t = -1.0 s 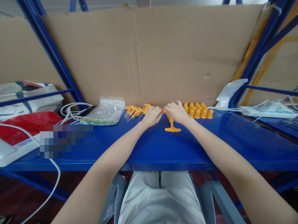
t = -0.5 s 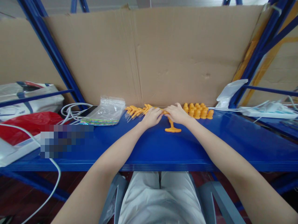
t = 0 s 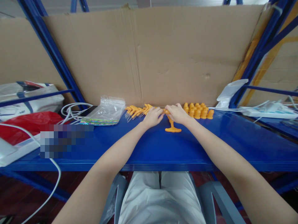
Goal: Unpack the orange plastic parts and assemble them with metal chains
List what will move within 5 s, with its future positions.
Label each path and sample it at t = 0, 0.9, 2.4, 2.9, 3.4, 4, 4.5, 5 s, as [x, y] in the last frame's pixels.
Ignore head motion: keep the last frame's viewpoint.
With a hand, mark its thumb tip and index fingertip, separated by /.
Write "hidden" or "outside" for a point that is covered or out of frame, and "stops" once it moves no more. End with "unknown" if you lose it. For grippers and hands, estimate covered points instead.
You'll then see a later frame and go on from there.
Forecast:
orange T-shaped plastic part: [167, 111] [195, 115] hidden hidden hidden hidden hidden hidden
orange T-shaped plastic part: [173, 126] [173, 126] [173, 126] [172, 126] [172, 108] [167, 110] stops
left hand: [163, 113]/[162, 116] [159, 113]/[158, 114] [158, 116]/[156, 112] [160, 117]/[159, 119] [156, 115]/[157, 111] [159, 112]/[161, 112] [160, 113]/[160, 115] [160, 115]/[161, 117]
right hand: [167, 113]/[165, 111] [189, 111]/[191, 110] [184, 112]/[182, 108] [173, 119]/[165, 120] [174, 109]/[169, 107] [166, 112]/[165, 110] [166, 112]/[165, 110] [166, 114]/[166, 112]

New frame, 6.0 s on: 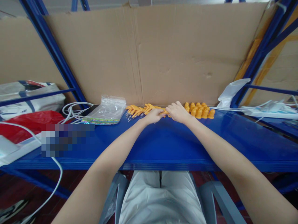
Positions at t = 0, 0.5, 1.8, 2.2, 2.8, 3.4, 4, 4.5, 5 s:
orange T-shaped plastic part: [166, 113] [165, 113] hidden [210, 118] stops
orange T-shaped plastic part: [170, 112] [170, 112] [170, 112] [170, 112] [170, 112] [170, 112] [169, 106] [168, 111] [167, 112]
left hand: [165, 114]/[165, 116] [161, 115]/[161, 117] [159, 114]/[160, 114] [155, 111]/[159, 111] [159, 114]/[157, 113] [161, 117]/[160, 120] [158, 117]/[159, 119] [159, 113]/[162, 114] [161, 113]/[162, 113]

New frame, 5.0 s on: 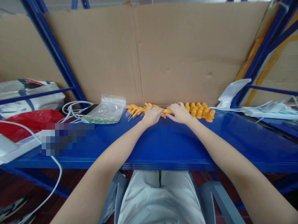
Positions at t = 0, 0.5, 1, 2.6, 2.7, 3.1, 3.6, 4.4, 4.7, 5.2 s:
orange T-shaped plastic part: [168, 111] [167, 110] [167, 113] hidden [196, 118] hidden hidden hidden hidden hidden
orange T-shaped plastic part: [178, 116] [178, 116] [178, 116] [178, 116] [178, 116] [177, 115] [173, 118] [166, 114] [168, 112] [168, 111]
left hand: [161, 113]/[162, 113] [161, 112]/[163, 112] [160, 114]/[162, 115] [152, 110]/[154, 109] [153, 113]/[153, 111] [155, 113]/[154, 111] [158, 114]/[160, 112] [161, 115]/[164, 112] [162, 112]/[163, 112] [162, 113]/[163, 114]

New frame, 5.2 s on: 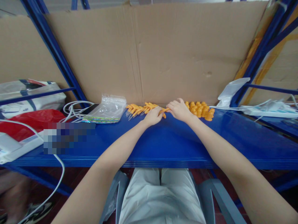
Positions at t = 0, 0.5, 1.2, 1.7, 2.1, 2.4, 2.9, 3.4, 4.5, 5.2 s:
orange T-shaped plastic part: [168, 110] [168, 110] [170, 111] [170, 109] [170, 108] [169, 110] [174, 108] [180, 108] [186, 114] [185, 114]
left hand: [162, 112]/[163, 113] [161, 113]/[162, 114] [162, 114]/[162, 115] [163, 113]/[163, 116] [162, 112]/[163, 116] [161, 113]/[161, 117] [161, 113]/[160, 118] [156, 111]/[157, 110] [159, 115]/[160, 116] [159, 118]/[162, 114]
right hand: [168, 109]/[167, 109] [171, 110]/[167, 109] [171, 112]/[169, 110] [174, 108]/[169, 108] [175, 107]/[169, 107] [170, 111]/[168, 109] [175, 108]/[172, 107] [178, 107]/[179, 107] [185, 113]/[186, 111] [183, 117]/[182, 115]

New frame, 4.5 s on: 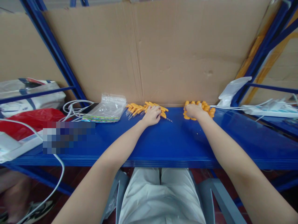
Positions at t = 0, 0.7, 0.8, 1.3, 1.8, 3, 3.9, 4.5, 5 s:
orange T-shaped plastic part: [186, 114] [185, 113] [184, 114] hidden hidden [177, 113] [176, 112] [173, 111] [172, 111]
right hand: [185, 113]/[186, 110] [183, 116]/[182, 114] [183, 116]/[181, 114] [179, 117]/[174, 113] [180, 116]/[176, 112] [177, 115]/[176, 112] [175, 114]/[172, 110] [174, 113]/[171, 106] [173, 109]/[174, 109]

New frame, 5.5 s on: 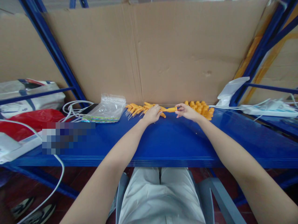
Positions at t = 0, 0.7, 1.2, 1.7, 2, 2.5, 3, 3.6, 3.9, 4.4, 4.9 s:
orange T-shaped plastic part: [172, 110] [173, 111] [173, 111] [172, 110] [172, 110] [172, 110] [172, 110] [172, 111] [172, 112] [171, 114] [167, 114]
left hand: [160, 111]/[161, 113] [161, 111]/[161, 113] [162, 111]/[161, 112] [161, 111]/[161, 112] [162, 111]/[161, 112] [162, 111]/[161, 112] [162, 111]/[161, 112] [162, 111]/[161, 113] [162, 111]/[161, 113] [162, 112]/[163, 112] [162, 111]/[167, 109]
right hand: [175, 112]/[174, 107] [175, 107]/[175, 111] [174, 105]/[176, 114] [173, 111]/[174, 110] [173, 110]/[174, 111] [172, 109]/[173, 111] [172, 111]/[174, 110] [172, 107]/[176, 114] [171, 111]/[172, 109] [170, 117]/[170, 114] [170, 116]/[166, 116]

